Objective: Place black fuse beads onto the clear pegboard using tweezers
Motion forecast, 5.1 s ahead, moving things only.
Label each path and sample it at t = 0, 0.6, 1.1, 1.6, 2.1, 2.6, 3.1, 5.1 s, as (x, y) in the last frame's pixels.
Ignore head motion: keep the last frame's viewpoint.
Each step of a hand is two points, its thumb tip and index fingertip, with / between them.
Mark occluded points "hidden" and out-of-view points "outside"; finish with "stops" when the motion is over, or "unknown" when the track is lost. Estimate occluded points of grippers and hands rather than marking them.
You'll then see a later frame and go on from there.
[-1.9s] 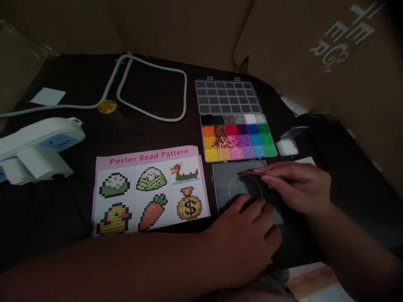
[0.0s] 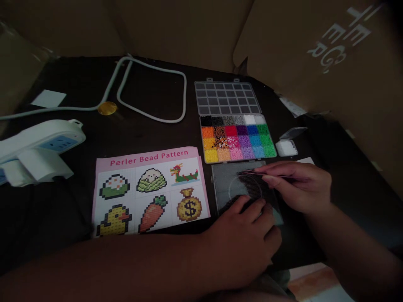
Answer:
pink tweezers: (268, 174) (291, 151) (288, 151) (291, 150) (291, 165) (294, 182) (298, 204) hidden
left hand: (276, 260)/(275, 231) (276, 263)/(274, 231) (275, 264)/(275, 232) (276, 264)/(273, 230) (288, 270)/(280, 230) (288, 232)/(277, 211) (281, 220)/(272, 209) (283, 225)/(272, 217)
right hand: (264, 178)/(266, 175) (295, 144)/(288, 148) (299, 146)/(283, 145) (295, 163)/(295, 149) (283, 167)/(281, 161) unknown

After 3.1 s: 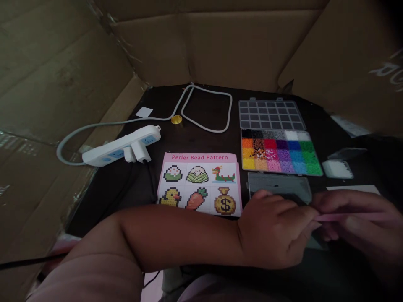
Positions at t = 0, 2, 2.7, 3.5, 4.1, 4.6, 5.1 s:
pink tweezers: (345, 217) hidden (354, 158) (284, 158) (286, 157) stops
left hand: (321, 227)/(312, 219) (324, 234)/(312, 228) (311, 280)/(331, 258) (312, 280)/(316, 243) stops

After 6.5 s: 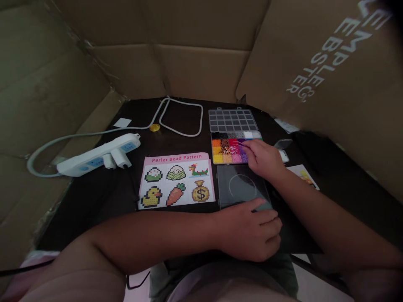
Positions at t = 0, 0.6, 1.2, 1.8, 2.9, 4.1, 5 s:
pink tweezers: (244, 144) (256, 175) (252, 176) (251, 174) (255, 171) (250, 168) (250, 170)
left hand: (273, 244)/(273, 238) (263, 235)/(265, 215) (264, 231)/(265, 214) (263, 232)/(265, 215) (264, 230)/(265, 214) (263, 215)/(264, 207) (264, 214)/(263, 206)
right hand: (244, 149)/(240, 145) (258, 175)/(252, 174) (256, 174)/(249, 176) (257, 174)/(250, 174) (257, 173)/(251, 169) (254, 171)/(246, 168) (252, 172)/(244, 169)

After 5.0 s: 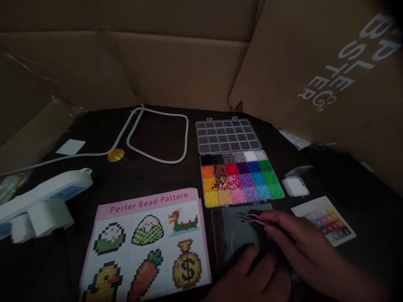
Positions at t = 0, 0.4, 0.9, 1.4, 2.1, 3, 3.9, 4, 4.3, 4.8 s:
left hand: outside/(290, 280) (293, 299)/(287, 276) outside/(289, 275) (297, 301)/(289, 273) outside/(294, 288) outside/(297, 293) outside/(298, 296) outside/(297, 297) outside/(298, 299) outside/(300, 298)
right hand: (268, 226)/(256, 220) (270, 225)/(258, 221) (269, 227)/(257, 221) (270, 228)/(257, 222) (274, 230)/(259, 220) (274, 230)/(260, 225) (275, 229)/(262, 227) stops

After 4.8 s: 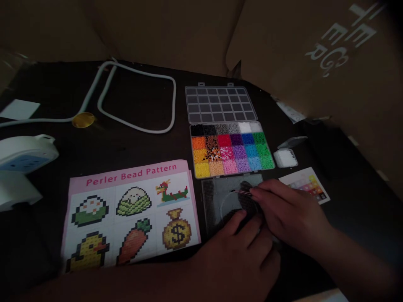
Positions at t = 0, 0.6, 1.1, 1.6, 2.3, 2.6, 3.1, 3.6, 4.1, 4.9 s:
pink tweezers: (253, 195) (255, 196) (258, 185) (260, 185) (260, 184) (259, 185) (258, 185) (257, 186) (274, 182) (242, 189)
left hand: (277, 275)/(275, 249) (276, 277)/(274, 249) (241, 206)/(242, 204) (233, 193)/(229, 198) (227, 196)/(229, 202) (230, 193)/(228, 199) (227, 196)/(227, 205) (227, 194)/(229, 201) (247, 201)/(246, 211) (264, 260)/(268, 267)
right hand: (260, 196)/(251, 195) (263, 197)/(249, 196) (263, 188)/(252, 186) (262, 187)/(253, 189) (262, 188)/(252, 187) (262, 188)/(252, 187) (261, 187)/(251, 186) (259, 188)/(249, 188) (265, 184)/(263, 180) (243, 185)/(236, 185)

